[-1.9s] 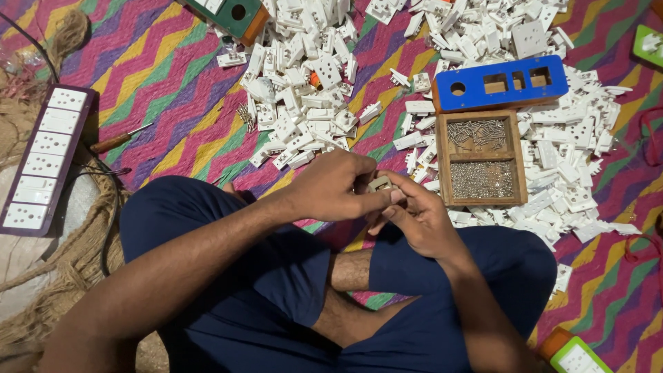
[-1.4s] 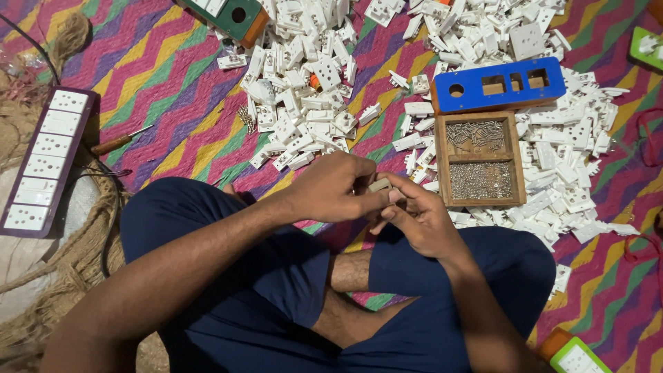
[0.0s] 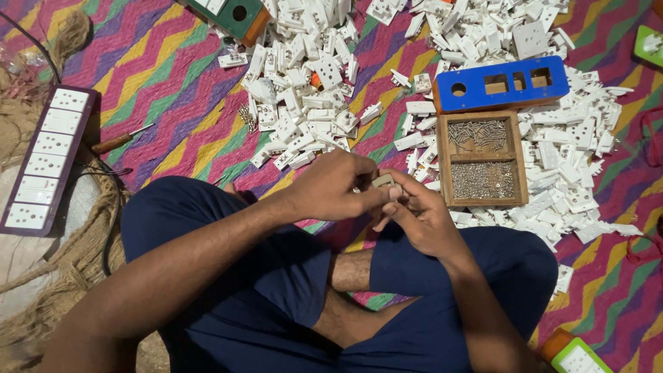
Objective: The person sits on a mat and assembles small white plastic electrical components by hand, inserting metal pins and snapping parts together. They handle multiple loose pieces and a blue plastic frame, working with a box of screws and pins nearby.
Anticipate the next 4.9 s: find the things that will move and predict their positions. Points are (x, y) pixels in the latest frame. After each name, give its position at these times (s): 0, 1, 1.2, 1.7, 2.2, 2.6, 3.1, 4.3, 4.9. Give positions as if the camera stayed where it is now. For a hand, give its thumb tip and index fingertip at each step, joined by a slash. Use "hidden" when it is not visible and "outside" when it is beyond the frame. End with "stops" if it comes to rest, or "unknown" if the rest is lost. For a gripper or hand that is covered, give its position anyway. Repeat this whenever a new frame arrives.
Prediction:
small beige switch body: (382, 182) (380, 183) (380, 180) (378, 181) (379, 181) (380, 179) (380, 182) (384, 172) (401, 167)
left hand: (392, 195)/(367, 194) (392, 193)/(363, 194) (393, 190)/(363, 193) (391, 192)/(363, 192) (392, 194)/(361, 193) (391, 191)/(363, 191) (392, 195)/(364, 191) (392, 183)/(367, 181) (383, 170)/(379, 167)
right hand: (388, 206)/(385, 168) (389, 205)/(382, 168) (388, 204)/(381, 167) (386, 206)/(381, 169) (386, 207)/(382, 169) (387, 205)/(385, 168) (386, 205)/(384, 167) (387, 197)/(386, 161) (398, 178)/(395, 149)

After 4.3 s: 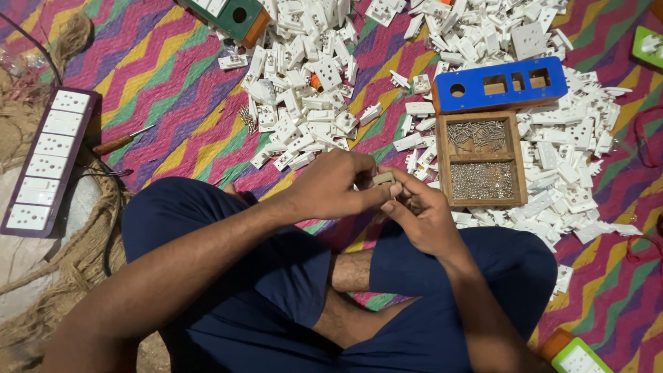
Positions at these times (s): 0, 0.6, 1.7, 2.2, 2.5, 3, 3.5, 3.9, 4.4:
small beige switch body: (383, 179) (400, 174) (377, 160) (376, 157) (370, 154) (370, 141) (379, 134) (380, 141) (391, 146)
switch box with blue plastic frame: (500, 85) (500, 85) (500, 85) (500, 85) (500, 85) (502, 51) (501, 51) (624, 49) (660, 240)
left hand: (391, 191)/(366, 188) (383, 178)/(378, 174) (377, 189)/(364, 172) (372, 171)/(358, 153) (374, 169)/(359, 151) (376, 154)/(361, 137) (383, 147)/(369, 129) (384, 157)/(372, 133) (394, 161)/(378, 139)
right hand: (386, 203)/(386, 167) (397, 185)/(395, 156) (373, 189)/(384, 146) (394, 177)/(402, 140) (523, 92)/(537, 74) (503, 90)/(512, 48) (490, 74)/(509, 52) (582, 97)/(610, 102) (627, 243)/(645, 264)

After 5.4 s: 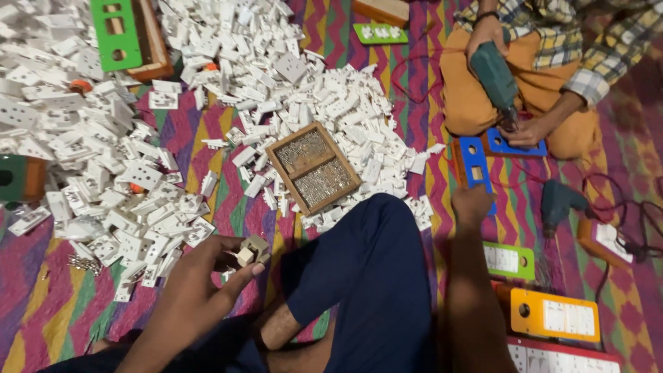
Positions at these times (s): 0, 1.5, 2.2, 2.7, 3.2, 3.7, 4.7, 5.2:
small beige switch body: (253, 251) (247, 228) (250, 230) (254, 219) (243, 222) (241, 212) (255, 210) (284, 182)
left hand: (256, 268)/(241, 243) (229, 260)/(237, 234) (240, 253)/(241, 233) (246, 239)/(241, 217) (229, 226)/(222, 209) (239, 217)/(243, 211) (238, 224)/(226, 218) (240, 257)/(238, 234)
right hand: (461, 180)/(475, 184) (244, 238)/(225, 223) (243, 244)/(224, 226) (245, 233)/(234, 215) (246, 232)/(231, 206) (248, 218)/(230, 199) (251, 217)/(243, 200) (270, 191)/(272, 183)

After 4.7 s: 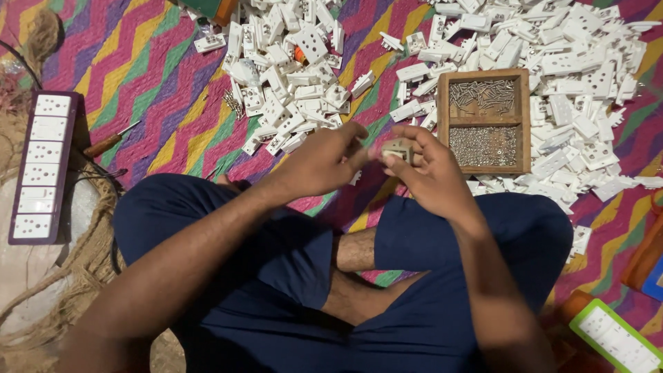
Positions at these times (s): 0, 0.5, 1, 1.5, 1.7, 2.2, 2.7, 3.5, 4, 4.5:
small beige switch body: (398, 152) (445, 138) (378, 169) (374, 164) (378, 153) hidden hidden (378, 144) (378, 153) (376, 152)
small white plastic switch plate: (355, 177) (359, 176) (360, 166) (355, 160) (359, 147) (367, 109) (359, 98) (365, 113) stops
left hand: (375, 159)/(364, 144) (350, 185)/(359, 161) (353, 179)/(357, 155) (358, 160)/(353, 140) (359, 153)/(356, 135) (372, 112)/(363, 91) (370, 97)/(362, 84) (365, 96)/(368, 96) (365, 95)/(371, 93) (365, 93)/(373, 90)
right hand: (390, 158)/(390, 134) (423, 139)/(430, 131) (366, 180)/(373, 154) (364, 172)/(367, 153) (364, 159)/(368, 148) (372, 124)/(380, 108) (370, 103)/(373, 94) (369, 126)/(375, 119) (368, 120)/(378, 114) (366, 120)/(377, 114)

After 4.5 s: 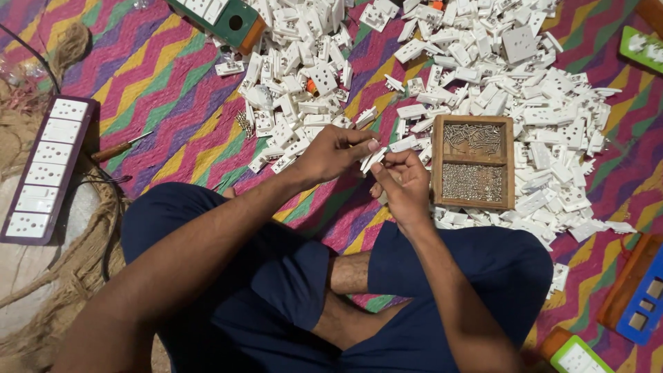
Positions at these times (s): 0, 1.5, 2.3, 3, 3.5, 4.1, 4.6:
small white plastic switch plate: (373, 160) (374, 160) (370, 166) (374, 162) (381, 160) (368, 164) (367, 176)
left hand: (377, 143)/(383, 140) (375, 147)/(380, 143) (377, 150)/(378, 154) (375, 149)/(378, 152) (371, 152)/(371, 150) (363, 165)/(355, 162) (363, 176)/(355, 169)
right hand: (375, 166)/(385, 161) (377, 166)/(385, 161) (378, 167)/(379, 163) (383, 163)/(383, 157) (387, 154)/(372, 153) (363, 174)/(357, 162) (362, 184)/(360, 170)

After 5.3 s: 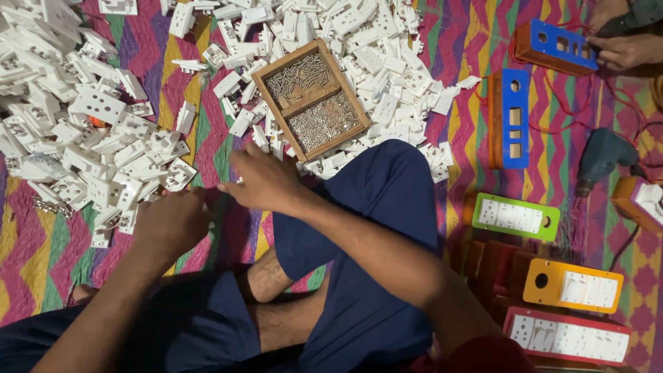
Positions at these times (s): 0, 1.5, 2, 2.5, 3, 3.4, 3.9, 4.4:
left hand: (212, 212)/(199, 202) (206, 162)/(221, 166) (212, 165)/(220, 176) (214, 167)/(224, 182) (215, 167)/(223, 187) stops
right hand: (223, 188)/(235, 165) (219, 153)/(197, 149) (216, 158)/(198, 153) (216, 160)/(203, 159) (216, 161)/(202, 162) stops

